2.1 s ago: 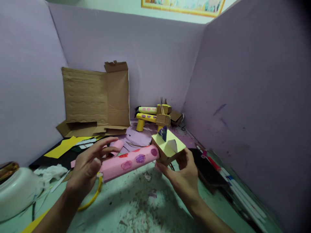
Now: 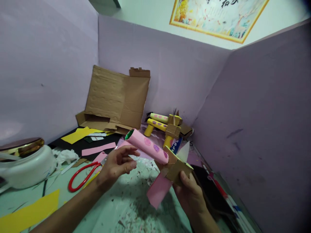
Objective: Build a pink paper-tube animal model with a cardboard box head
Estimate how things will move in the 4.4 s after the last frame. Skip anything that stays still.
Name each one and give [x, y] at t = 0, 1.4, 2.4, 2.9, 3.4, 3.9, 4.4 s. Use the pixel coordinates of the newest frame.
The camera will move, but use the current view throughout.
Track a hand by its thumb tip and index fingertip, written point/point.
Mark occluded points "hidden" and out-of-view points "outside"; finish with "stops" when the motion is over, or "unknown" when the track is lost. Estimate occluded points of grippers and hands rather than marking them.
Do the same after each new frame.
pink tube animal model with cardboard box head: [168, 163] [152, 172] [162, 162] [161, 163] [159, 166] stops
left hand: [137, 162]/[137, 152] [137, 178]/[142, 169] [123, 141]/[120, 139] [125, 145]/[124, 146] [131, 156]/[127, 168] [134, 158]/[133, 163] [133, 160]/[132, 165]
right hand: [181, 170]/[173, 157] [161, 186]/[169, 160] [176, 179]/[177, 154] [176, 181]/[177, 155] unknown

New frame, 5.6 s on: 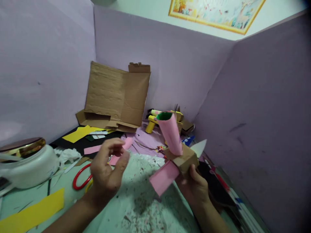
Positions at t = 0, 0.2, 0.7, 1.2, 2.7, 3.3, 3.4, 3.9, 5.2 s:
pink tube animal model with cardboard box head: [176, 157] [170, 160] [176, 154] [177, 149] [162, 161] [161, 160] [161, 159] [162, 161] [159, 162]
short pink paper tube: [127, 143] [127, 143] [127, 143] [133, 141] [133, 168] [133, 169] [133, 169] stops
left hand: [126, 151]/[124, 146] [140, 158]/[139, 159] [130, 155]/[132, 150] [135, 142]/[129, 139] [135, 174]/[134, 165] [135, 176]/[133, 164] [135, 176]/[133, 163] [135, 174]/[132, 164] [136, 176]/[137, 165]
right hand: [190, 163]/[182, 153] [187, 163]/[174, 157] [189, 170]/[185, 151] [188, 164]/[195, 148] [175, 178]/[180, 151] [189, 176]/[184, 148] [198, 172]/[187, 148] [182, 180]/[181, 149] [173, 179]/[175, 154]

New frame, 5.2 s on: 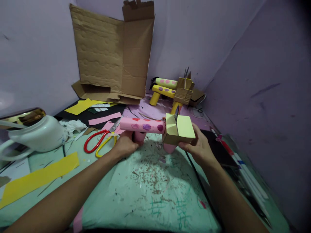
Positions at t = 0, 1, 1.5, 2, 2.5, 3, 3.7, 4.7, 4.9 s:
pink tube animal model with cardboard box head: [164, 129] [151, 125] [150, 125] [149, 125] [150, 126] [172, 114] [173, 119] [203, 115] [209, 105]
short pink paper tube: [139, 137] [135, 136] [134, 135] [133, 134] [133, 133] [135, 131] [142, 121] stops
right hand: [178, 143]/[182, 121] [236, 119]/[214, 117] [204, 124]/[207, 115] [180, 154]/[176, 136] [170, 149]/[171, 138] [182, 140]/[180, 141] [181, 131]/[171, 136] [195, 124]/[189, 119] [209, 108]/[205, 102]

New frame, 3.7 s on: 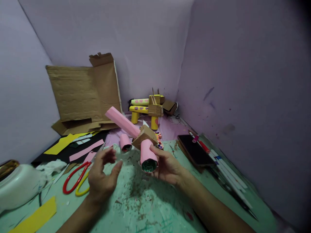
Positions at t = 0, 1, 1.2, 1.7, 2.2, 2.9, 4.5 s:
pink tube animal model with cardboard box head: [141, 137] [153, 131] [153, 123] [160, 125] [160, 123] [159, 124] [151, 131]
scissors with red and yellow handles: [85, 170] [85, 170] [85, 170] [90, 166] [76, 156] [140, 161] [141, 166]
left hand: [120, 160]/[112, 147] [120, 156]/[122, 148] [95, 152]/[98, 150] [83, 178]/[92, 167] [88, 150]/[92, 156] [132, 170]/[138, 152] [133, 176]/[142, 164]
right hand: [149, 146]/[143, 153] [146, 141]/[147, 136] [150, 127]/[154, 120] [156, 131]/[161, 120] [155, 125]/[162, 114] [154, 129]/[152, 125] [145, 134]/[143, 131]

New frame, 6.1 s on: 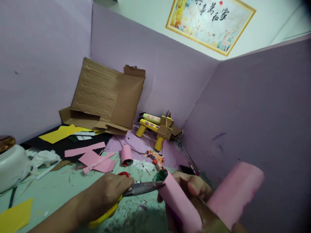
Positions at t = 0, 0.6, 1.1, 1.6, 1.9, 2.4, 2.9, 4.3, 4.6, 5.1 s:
pink tube animal model with cardboard box head: [207, 210] [200, 213] [205, 214] [203, 217] [202, 218] [204, 219] [193, 221] [180, 219] [182, 222] [181, 231]
scissors with red and yellow handles: hidden [127, 203] [127, 206] [127, 194] [126, 195] [125, 200] [128, 194] [128, 194] [128, 197] [130, 197]
right hand: [186, 181]/[160, 196] [189, 208]/[172, 209] [195, 212]/[179, 209] [187, 209]/[180, 202] [186, 209]/[177, 204] [186, 209]/[180, 203] [175, 210]/[166, 198] [162, 197]/[164, 194] [164, 200]/[167, 197] [162, 216]/[155, 199]

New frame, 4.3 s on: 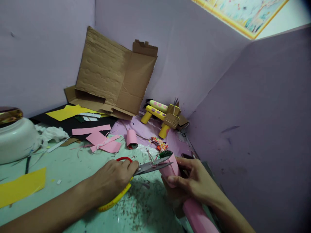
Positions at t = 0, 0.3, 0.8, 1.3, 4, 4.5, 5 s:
pink tube animal model with cardboard box head: [185, 199] [187, 202] [187, 210] [182, 208] [179, 178] [177, 172] [178, 152]
scissors with red and yellow handles: [133, 173] [133, 175] [135, 176] [135, 176] [134, 150] [134, 154] [132, 153]
left hand: [122, 171]/[134, 173] [122, 176]/[132, 178] [130, 173]/[137, 176] [129, 174]/[136, 176] [122, 149]/[134, 152] [120, 155]/[131, 159] [119, 153]/[134, 151]
right hand: [168, 179]/[169, 176] [169, 182]/[172, 180] [168, 195]/[161, 180] [164, 191]/[163, 181] [179, 162]/[177, 154] [177, 162]/[177, 159] [171, 154]/[169, 136]

